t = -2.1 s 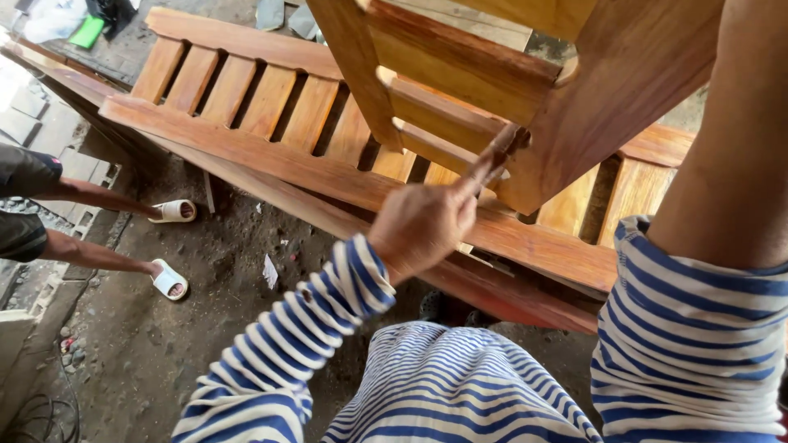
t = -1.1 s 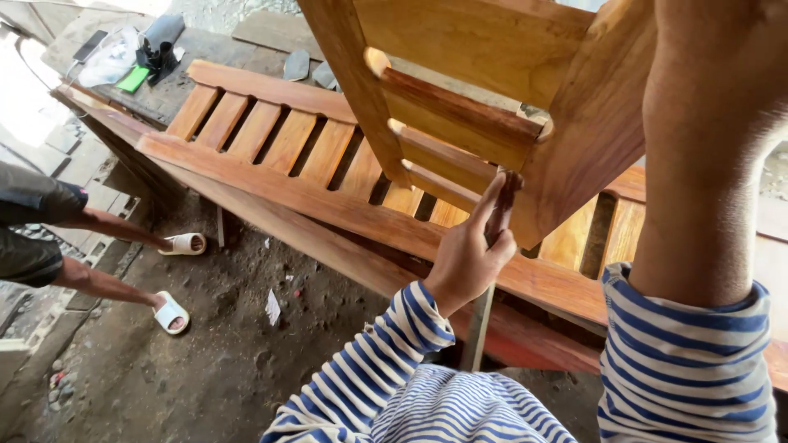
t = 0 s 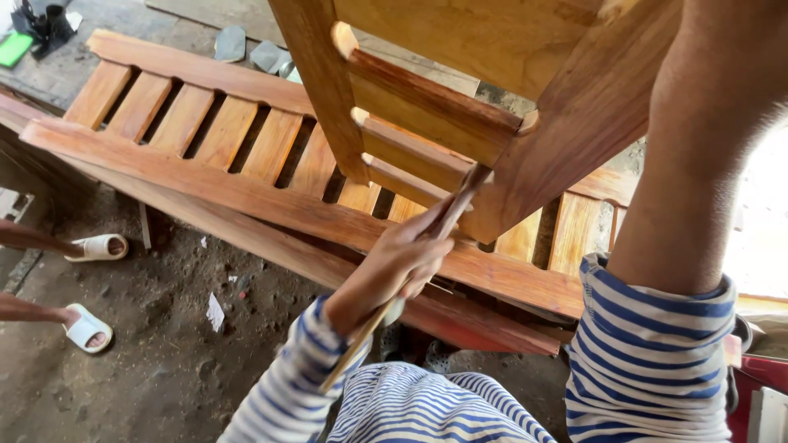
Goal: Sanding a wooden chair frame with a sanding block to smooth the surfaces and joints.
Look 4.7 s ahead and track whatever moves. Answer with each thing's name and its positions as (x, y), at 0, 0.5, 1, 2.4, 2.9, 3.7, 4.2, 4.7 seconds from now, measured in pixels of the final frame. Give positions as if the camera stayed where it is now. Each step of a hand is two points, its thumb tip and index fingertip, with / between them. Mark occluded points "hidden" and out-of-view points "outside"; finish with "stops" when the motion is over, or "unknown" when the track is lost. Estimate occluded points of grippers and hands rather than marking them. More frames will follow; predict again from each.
small slatted wooden chair frame: hidden (444, 87) (458, 112) (449, 146) (450, 181) (442, 190) (446, 129) (442, 107)
sandpaper-wrapped wooden stick: (412, 265) (442, 213) (330, 167) (342, 217) (309, 216) (339, 234) (346, 161) (377, 163)
left hand: (451, 248)/(456, 203) (432, 254)/(437, 188) (358, 157)/(356, 85) (394, 166)/(389, 95) (354, 163)/(360, 151) (380, 190)/(359, 115) (361, 152)/(335, 99) (391, 145)/(389, 98)

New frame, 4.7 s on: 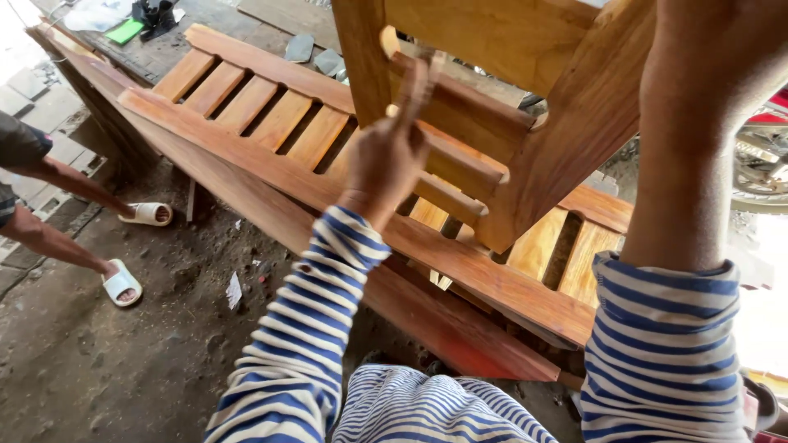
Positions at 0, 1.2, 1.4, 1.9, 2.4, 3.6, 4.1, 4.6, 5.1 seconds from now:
small slatted wooden chair frame: (468, 98) (444, 127) (443, 120) (440, 123) (450, 137) (462, 109) (483, 91) (499, 92) (436, 71)
sandpaper-wrapped wooden stick: (404, 141) (433, 249) (422, 251) (445, 218) (303, 160) (344, 190) (386, 184) (355, 155) (430, 111)
left hand: (419, 129)/(423, 84) (466, 214)/(490, 144) (485, 209)/(509, 152) (464, 213)/(495, 146) (301, 136)/(356, 76) (369, 122)/(391, 87) (420, 109)/(429, 108) (368, 164)/(371, 99) (448, 136)/(452, 48)
right hand: outside/(733, 25) outside/(689, 28) (637, 4)/(679, 31) outside/(651, 32) outside/(677, 24) outside outside outside outside/(732, 5)

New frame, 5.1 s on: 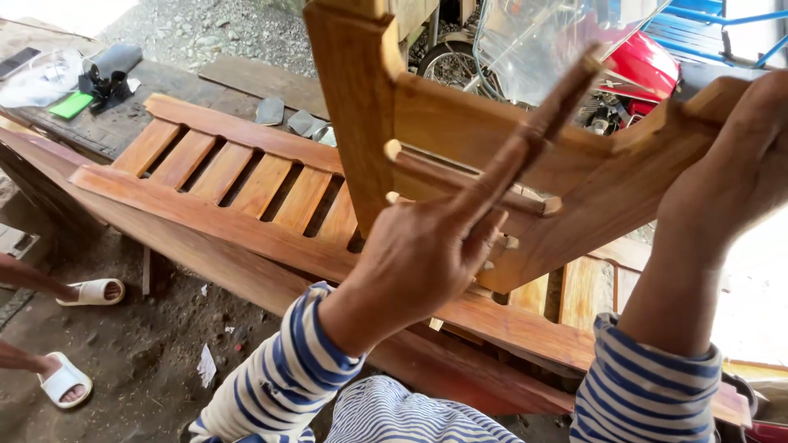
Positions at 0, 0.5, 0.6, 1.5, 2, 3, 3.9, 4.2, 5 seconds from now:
small slatted wooden chair frame: (458, 154) (499, 211) (485, 208) (485, 187) (477, 173) (500, 190) (485, 180) (482, 175) (394, 229)
sandpaper-wrapped wooden stick: (480, 203) (381, 191) (489, 219) (528, 199) (506, 187) (401, 142) (323, 328) (315, 287) (274, 160)
left hand: (495, 221)/(504, 151) (408, 187)/(389, 133) (516, 236)/(511, 186) (528, 220)/(534, 175) (506, 205)/(515, 157) (415, 124)/(396, 77) (318, 303)/(290, 280) (310, 269)/(284, 247) (296, 159)/(257, 121)
right hand: (784, 83)/(720, 102) (775, 145)/(730, 149) (779, 140)/(727, 155) (783, 98)/(741, 119) (778, 85)/(730, 107) (784, 91)/(727, 113) (559, 204)/(604, 189) (574, 219)/(603, 200) (537, 309)/(531, 271)

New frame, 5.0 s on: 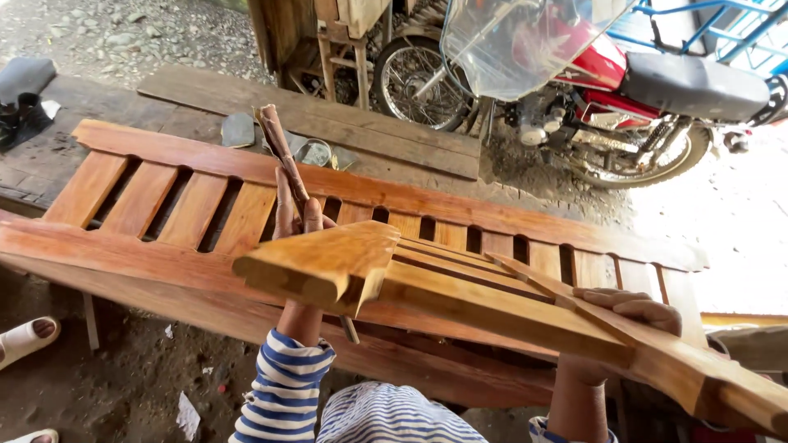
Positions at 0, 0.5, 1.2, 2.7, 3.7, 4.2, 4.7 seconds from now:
small slatted wooden chair frame: (474, 281) (455, 259) (539, 328) (527, 282) (517, 293) (509, 296) (509, 296)
sandpaper-wrapped wooden stick: (305, 209) (313, 256) (334, 355) (413, 307) (398, 295) (389, 297) (384, 300)
left hand: (333, 206)/(279, 165) (318, 245)/(281, 215) (335, 334)/(307, 310) (413, 304)/(399, 267) (397, 304)/(388, 268) (390, 310)/(378, 275) (384, 315)/(374, 280)
right hand: (661, 360)/(620, 307) (714, 269)/(665, 211) (607, 295)/(612, 235) (492, 388)/(486, 359) (521, 357)/(524, 318) (519, 349)/(515, 307) (515, 352)/(525, 312)

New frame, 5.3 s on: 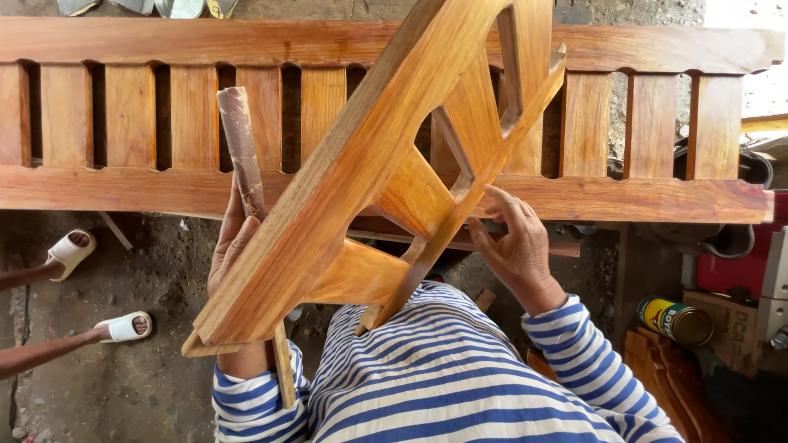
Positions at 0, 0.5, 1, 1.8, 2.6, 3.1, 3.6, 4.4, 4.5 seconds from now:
small slatted wooden chair frame: (431, 166) (417, 154) (361, 143) (301, 138) (309, 143) (320, 153) (326, 147) (321, 167) (324, 165)
sandpaper-wrapped wooden stick: (255, 209) (241, 210) (206, 310) (205, 341) (253, 322) (300, 333) (348, 322) (330, 291) (361, 293)
left hand: (253, 226)/(238, 186) (239, 219)/(219, 185) (187, 298)/(159, 300) (199, 331)/(170, 334) (264, 319)/(233, 303) (312, 326)/(290, 308) (358, 324)/(344, 304) (341, 289)/(330, 274) (364, 296)/(353, 276)
right hand: (471, 222)/(487, 184) (407, 178)/(420, 190) (345, 170)/(377, 181) (293, 165)/(338, 165) (315, 167)/(350, 150) (386, 158)/(396, 154) (432, 255)/(428, 267) (404, 270)/(404, 265) (406, 268)/(406, 265)

